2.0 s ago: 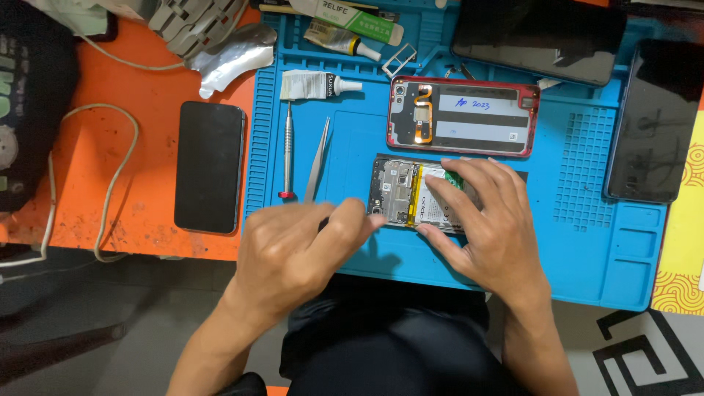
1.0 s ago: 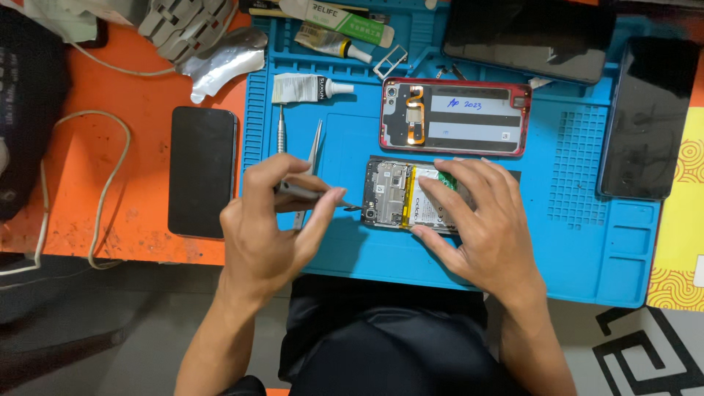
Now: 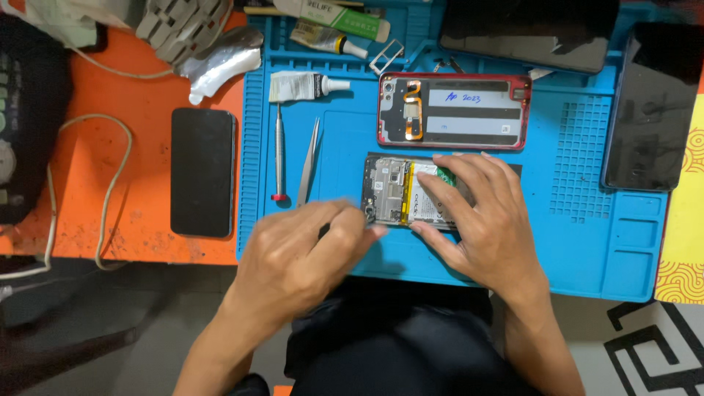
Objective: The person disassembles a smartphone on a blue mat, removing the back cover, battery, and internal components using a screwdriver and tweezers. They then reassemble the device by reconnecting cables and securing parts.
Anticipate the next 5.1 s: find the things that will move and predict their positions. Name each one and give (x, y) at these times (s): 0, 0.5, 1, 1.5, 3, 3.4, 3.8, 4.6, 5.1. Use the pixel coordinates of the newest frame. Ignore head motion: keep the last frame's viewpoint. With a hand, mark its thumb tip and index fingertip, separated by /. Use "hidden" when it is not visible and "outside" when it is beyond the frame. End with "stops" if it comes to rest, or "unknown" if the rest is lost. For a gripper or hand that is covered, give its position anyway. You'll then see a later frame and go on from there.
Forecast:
silver screwdriver with magnet: (326, 229) (327, 229) (328, 229) (357, 213) hidden hidden hidden (337, 143) (331, 173)
left hand: (382, 238)/(355, 229) (383, 234)/(364, 215) (383, 229)/(359, 221) (369, 226)/(369, 205) (414, 149)/(436, 141) (419, 153)/(403, 152) (389, 171)/(430, 149) (371, 147)/(343, 142) (332, 183)/(334, 170)

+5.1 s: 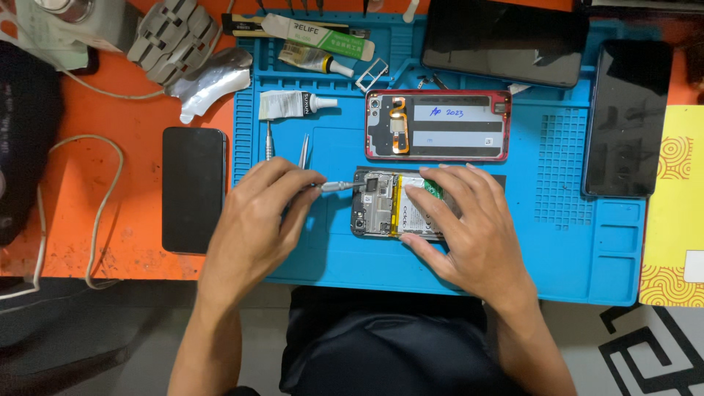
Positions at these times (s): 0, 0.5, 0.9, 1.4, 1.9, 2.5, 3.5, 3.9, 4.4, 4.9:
silver screwdriver with magnet: (319, 188) (349, 221) (364, 229) (315, 192) (310, 209) (302, 233) (297, 227) (317, 238) (316, 174) (318, 179)
metal motherboard cover plate: (375, 202) (375, 202) (375, 202) (375, 202) (375, 202) (375, 202) (375, 202) (375, 202) (375, 202) (349, 199)
left hand: (320, 198)/(322, 186) (349, 228)/(357, 215) (363, 237)/(371, 224) (305, 206)/(308, 189) (302, 223)/(306, 207) (295, 240)/(300, 229) (288, 238)/(293, 223) (308, 248)/(316, 235) (311, 186)/(309, 178) (317, 195)/(311, 185)
right hand: (401, 243)/(412, 194) (429, 227)/(431, 223) (410, 242)/(409, 231) (398, 244)/(406, 205) (386, 254)/(381, 212) (390, 245)/(382, 213) (391, 246)/(385, 211) (391, 245)/(385, 210) (370, 246)/(379, 180) (376, 231)/(377, 204)

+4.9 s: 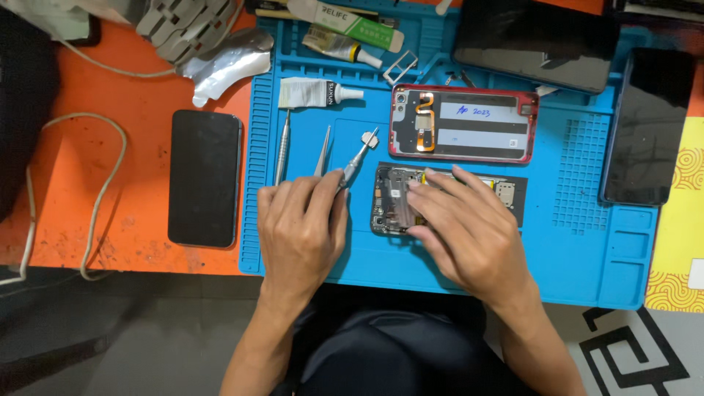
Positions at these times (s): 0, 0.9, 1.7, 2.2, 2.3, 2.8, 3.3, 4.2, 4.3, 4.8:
silver screwdriver with magnet: (348, 174) (348, 179) (321, 242) (328, 353) (318, 343) (321, 334) (361, 363) (402, 190) (384, 166) (362, 130)
metal motherboard cover plate: (397, 199) (476, 126) (472, 122) stops
left hand: (345, 191)/(341, 181) (343, 196)/(341, 184) (303, 254)/(312, 241) (322, 362)/(326, 351) (314, 355)/(317, 344) (318, 346)/(319, 337) (356, 371)/(360, 357) (401, 201)/(408, 192) (379, 177)/(378, 166) (366, 155)/(358, 152)
right hand: (407, 231)/(410, 204) (504, 151)/(516, 112) (467, 250)/(475, 223) (388, 356)/(389, 347) (386, 342)/(384, 327) (385, 335)/(387, 326) (419, 359)/(417, 355) (460, 197)/(454, 180) (456, 212)/(460, 168) (444, 240)/(459, 168)

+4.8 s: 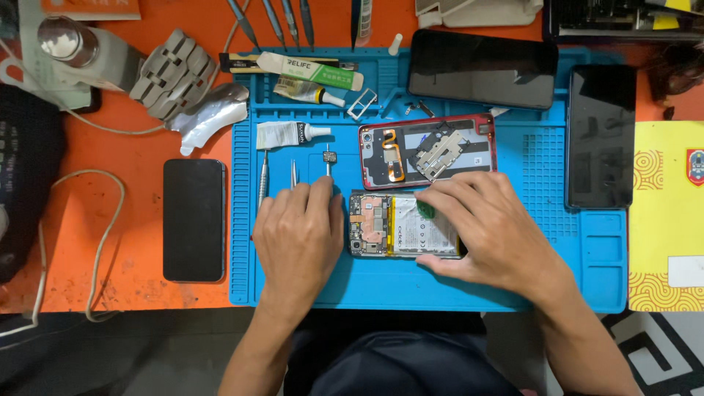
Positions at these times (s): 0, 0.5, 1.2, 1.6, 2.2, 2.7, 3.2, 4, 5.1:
opened smartphone body: (414, 225) (416, 228) (405, 245) (407, 248) (408, 249) (407, 251) (406, 242) (431, 231) (429, 253)
silver screwdriver with magnet: (329, 176) (326, 201) stops
phone battery with yellow tape: (422, 227) (425, 230) (406, 256) (409, 258) (409, 261) (407, 264) (405, 254) (430, 245) (421, 265)
left hand: (336, 196)/(329, 195) (374, 224)/(361, 182) (401, 254)/(371, 194) (405, 262)/(378, 199) (411, 271)/(379, 200) (408, 271)/(377, 203) (403, 266)/(371, 199) (420, 259)/(395, 227) (431, 279)/(413, 293)
right hand: (419, 269)/(423, 200) (421, 272)/(424, 184) (442, 240)/(438, 222) (441, 231)/(439, 228) (437, 245)/(441, 233) (435, 253)/(445, 235) (428, 262)/(458, 212) (470, 245)/(439, 213) (445, 274)/(418, 221)

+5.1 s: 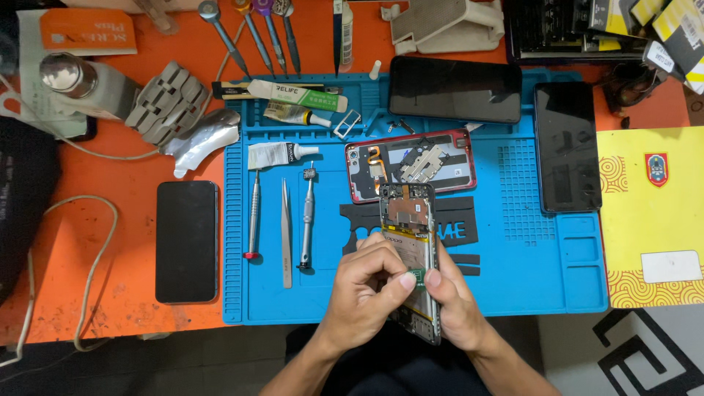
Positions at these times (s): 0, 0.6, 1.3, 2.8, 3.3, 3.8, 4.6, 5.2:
opened smartphone body: (416, 260) (416, 260) (423, 256) (439, 262) (445, 247) (450, 251) (413, 262) (408, 264)
phone battery with yellow tape: (408, 270) (407, 269) (389, 268) (373, 260) (347, 250) (378, 250) (356, 214) (356, 214)
left hand: (416, 280)/(401, 295) (412, 280)/(399, 295) (369, 273)/(366, 288) (372, 264)/(361, 248) (345, 261)/(316, 237) (385, 262)/(361, 218) (393, 257)/(385, 247) (394, 265)/(387, 269)
right hand: (430, 276)/(404, 229) (427, 276)/(398, 233) (451, 260)/(406, 225) (472, 280)/(448, 241) (462, 264)/(446, 216) (474, 263)/(448, 218) (422, 277)/(416, 238) (420, 278)/(416, 233)

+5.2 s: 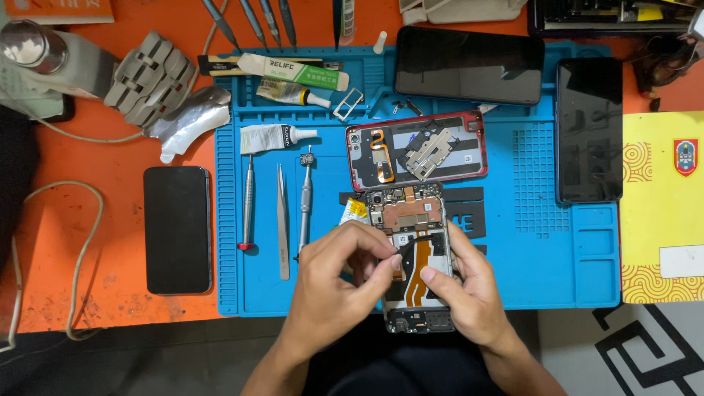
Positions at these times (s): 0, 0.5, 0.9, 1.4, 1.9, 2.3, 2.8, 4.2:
left hand: (398, 264)/(390, 269) (377, 253)/(375, 255) (372, 250)/(355, 240) (393, 252)/(367, 204) (382, 253)/(366, 202) (391, 252)/(366, 204) (388, 251)/(370, 201) (386, 263)/(385, 247)
right hand: (425, 274)/(421, 225) (424, 274)/(423, 225) (429, 274)/(432, 221) (430, 277)/(429, 226) (431, 276)/(431, 227) (431, 277)/(429, 228) (433, 275)/(431, 227) (445, 265)/(441, 241)

